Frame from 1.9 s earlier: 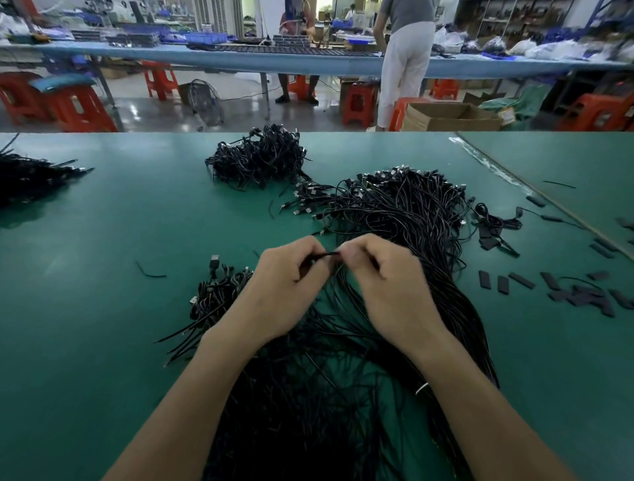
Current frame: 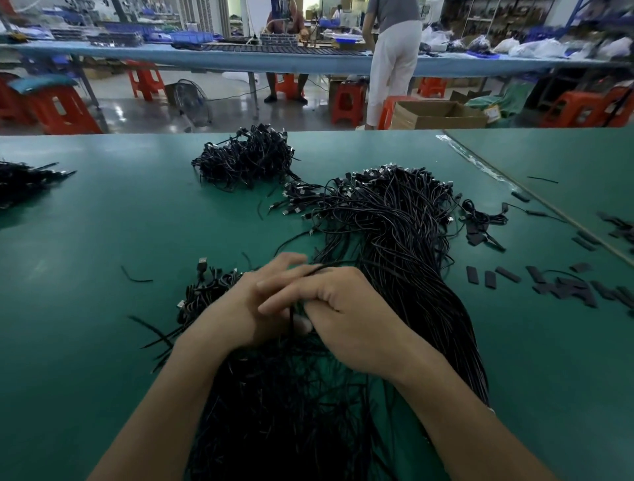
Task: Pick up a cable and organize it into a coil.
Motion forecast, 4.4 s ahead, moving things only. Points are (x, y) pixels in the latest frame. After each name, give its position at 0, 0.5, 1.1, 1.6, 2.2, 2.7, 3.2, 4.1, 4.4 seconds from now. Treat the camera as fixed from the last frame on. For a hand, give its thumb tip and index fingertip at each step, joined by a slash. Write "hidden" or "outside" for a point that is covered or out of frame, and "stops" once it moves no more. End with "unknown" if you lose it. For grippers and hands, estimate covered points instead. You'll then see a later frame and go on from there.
black USB cable: (302, 283) (301, 265) (292, 227) (310, 185) (327, 278) (284, 299) (307, 293) (288, 303) (271, 294)
right hand: (308, 292)/(260, 297) (290, 294)/(261, 319) (353, 226)/(336, 210) (338, 259)/(342, 236) (373, 214)/(358, 244) (298, 312)/(313, 340) (311, 264)/(319, 273) (292, 283)/(310, 284) (300, 283)/(294, 306)

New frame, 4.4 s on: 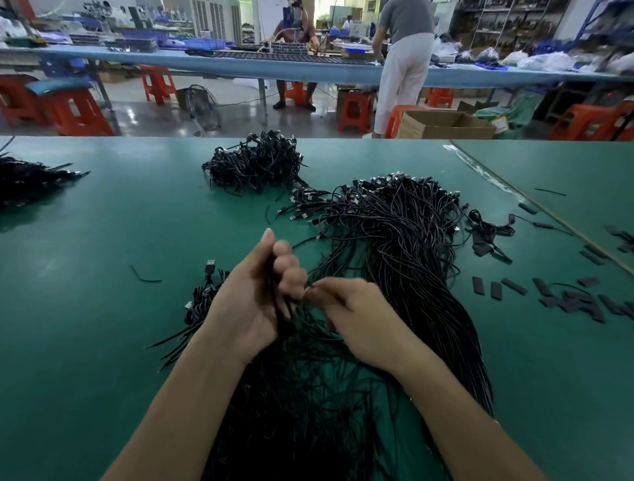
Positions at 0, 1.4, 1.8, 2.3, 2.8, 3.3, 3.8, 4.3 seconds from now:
black USB cable: (279, 298) (314, 319) (314, 318) (314, 317) (298, 309) (308, 304) (297, 287) (294, 286)
left hand: (277, 227)/(285, 254) (324, 264)/(326, 315) (320, 267)/(299, 312) (311, 262)/(352, 301) (301, 268)/(289, 312) (308, 273)/(313, 332) (290, 259)/(289, 312) (282, 264)/(297, 301)
right hand: (308, 288)/(302, 311) (326, 280)/(331, 286) (322, 287)/(325, 286) (320, 277)/(320, 283) (310, 343)/(326, 335) (320, 357)/(327, 356) (318, 351)/(317, 344) (308, 351)/(298, 350)

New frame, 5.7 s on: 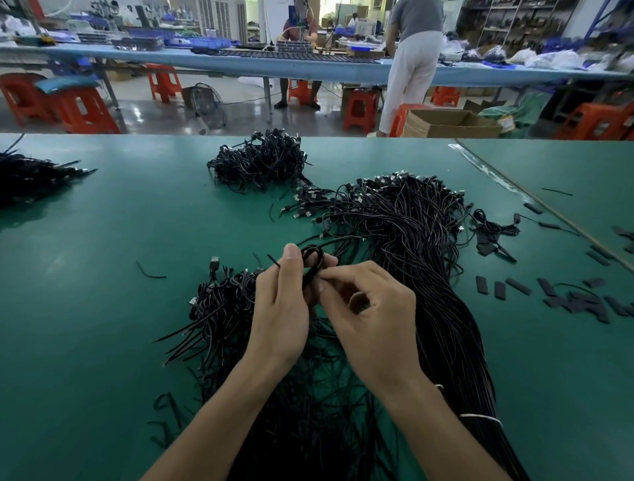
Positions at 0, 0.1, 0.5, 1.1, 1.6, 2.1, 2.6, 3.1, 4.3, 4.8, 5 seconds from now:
black USB cable: (309, 271) (308, 270) (312, 323) (320, 337) (317, 331) (323, 290) (328, 278) (319, 282) (318, 284) (315, 298) (319, 317)
black twist tie: (295, 274) (294, 274) hidden hidden hidden (329, 279) (336, 280) (331, 286) (327, 287) (349, 297) (353, 299)
left hand: (293, 246)/(338, 266) (296, 244)/(336, 272) (321, 292)/(321, 335) (350, 384)/(333, 364) (346, 351)/(334, 348) (328, 272)/(336, 282) (316, 279)/(339, 265) (330, 298)/(312, 257) (310, 262)/(325, 272) (343, 301)/(347, 295) (342, 304)/(360, 306)
right hand: (320, 282)/(316, 272) (320, 284)/(313, 277) (315, 312)/(311, 313) (316, 326)/(311, 329) (315, 312)/(311, 318) (332, 277)/(336, 274) (339, 278)/(350, 271) (333, 285)/(348, 283) (325, 291)/(331, 290) (340, 294)/(354, 298) (349, 278)/(363, 289)

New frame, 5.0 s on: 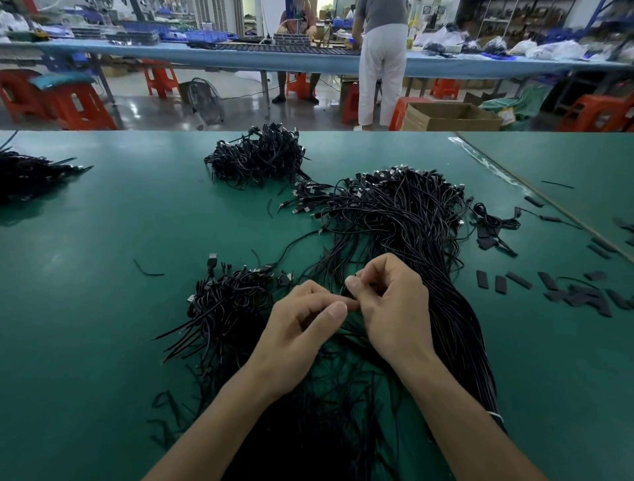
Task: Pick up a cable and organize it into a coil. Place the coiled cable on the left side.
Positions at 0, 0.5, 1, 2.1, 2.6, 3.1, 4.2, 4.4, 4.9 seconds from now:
black USB cable: (317, 313) (325, 278) (313, 285) (264, 280) hidden hidden hidden hidden hidden
black USB cable: hidden hidden hidden (389, 300) (317, 270) (290, 295) (340, 259) (348, 262) (331, 265)
black twist tie: (352, 296) (330, 285) (332, 299) hidden hidden hidden hidden hidden hidden
left hand: (340, 301)/(359, 302) (310, 274)/(348, 301) (329, 299)/(333, 298) (267, 276)/(266, 273) (330, 289)/(329, 256) (269, 249)/(299, 263) (338, 273)/(313, 301) (316, 268)/(311, 317) (319, 266)/(284, 291)
right hand: (348, 274)/(362, 285) (332, 280)/(346, 284) (331, 303)/(347, 300) (391, 297)/(394, 299) (312, 251)/(313, 263) (301, 303)/(326, 318) (381, 226)/(372, 252) (432, 220)/(413, 239) (376, 284)/(395, 235)

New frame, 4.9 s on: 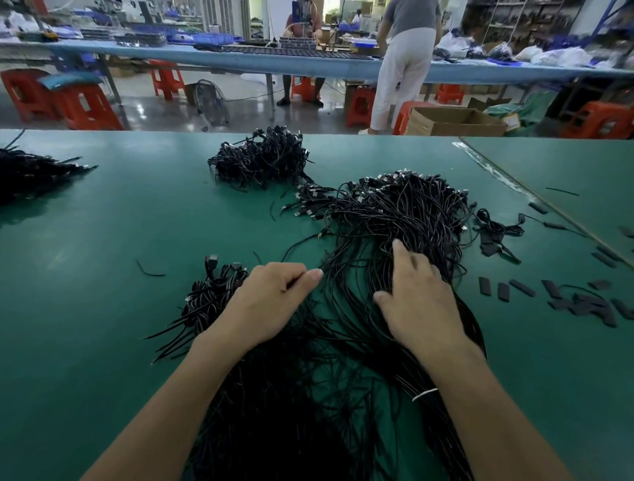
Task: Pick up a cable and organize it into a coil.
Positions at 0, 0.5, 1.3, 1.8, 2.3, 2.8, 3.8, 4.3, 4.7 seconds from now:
black USB cable: (332, 270) (328, 279) (304, 297) (298, 306) (311, 304) (290, 295) (308, 309) (324, 334) (319, 325)
left hand: (320, 271)/(284, 295) (326, 264)/(309, 309) (303, 252)/(331, 259) (323, 254)/(304, 302) (315, 259)/(338, 291) (309, 241)/(316, 281) (334, 273)/(317, 320) (338, 280)/(321, 328) (321, 270)/(357, 315)
right hand: (377, 289)/(397, 240) (329, 276)/(333, 289) (319, 305)/(338, 330) (327, 264)/(332, 297) (315, 289)/(322, 314) (327, 270)/(323, 291) (320, 289)/(335, 288) (325, 299)/(338, 301) (313, 290)/(327, 295)

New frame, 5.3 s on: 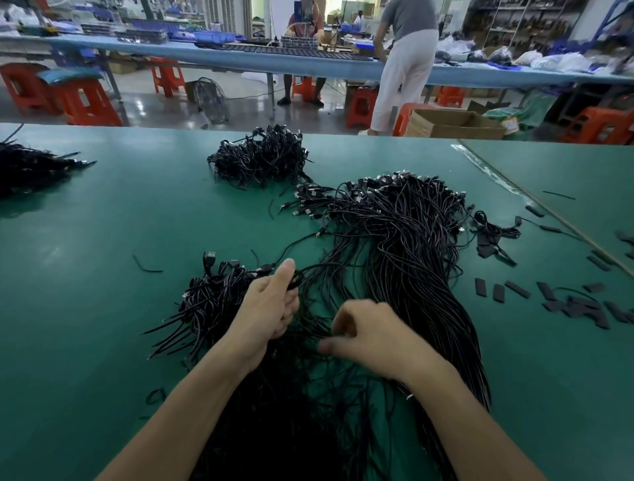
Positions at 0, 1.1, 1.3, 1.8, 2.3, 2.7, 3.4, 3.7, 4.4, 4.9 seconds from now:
black USB cable: (293, 288) (283, 277) (305, 279) (301, 274) (301, 312) (310, 318) (314, 323) (316, 320) (308, 322) (327, 273)
black twist tie: hidden (334, 299) (336, 265) (285, 267) hidden hidden hidden hidden hidden (332, 275)
left hand: (294, 258)/(288, 302) (273, 243)/(283, 289) (298, 250)/(311, 300) (286, 241)/(321, 261) (305, 294)/(305, 314) (325, 307)/(316, 330) (335, 342)/(320, 336) (329, 342)/(331, 344) (324, 308)/(323, 315) (330, 276)/(329, 263)
right hand: (312, 346)/(332, 332) (337, 292)/(336, 302) (340, 261)/(337, 264) (305, 286)/(301, 283) (303, 293)/(299, 291) (316, 287)/(316, 296) (309, 313)/(311, 289) (316, 307)/(305, 300) (312, 287)/(313, 288) (330, 272)/(323, 284)

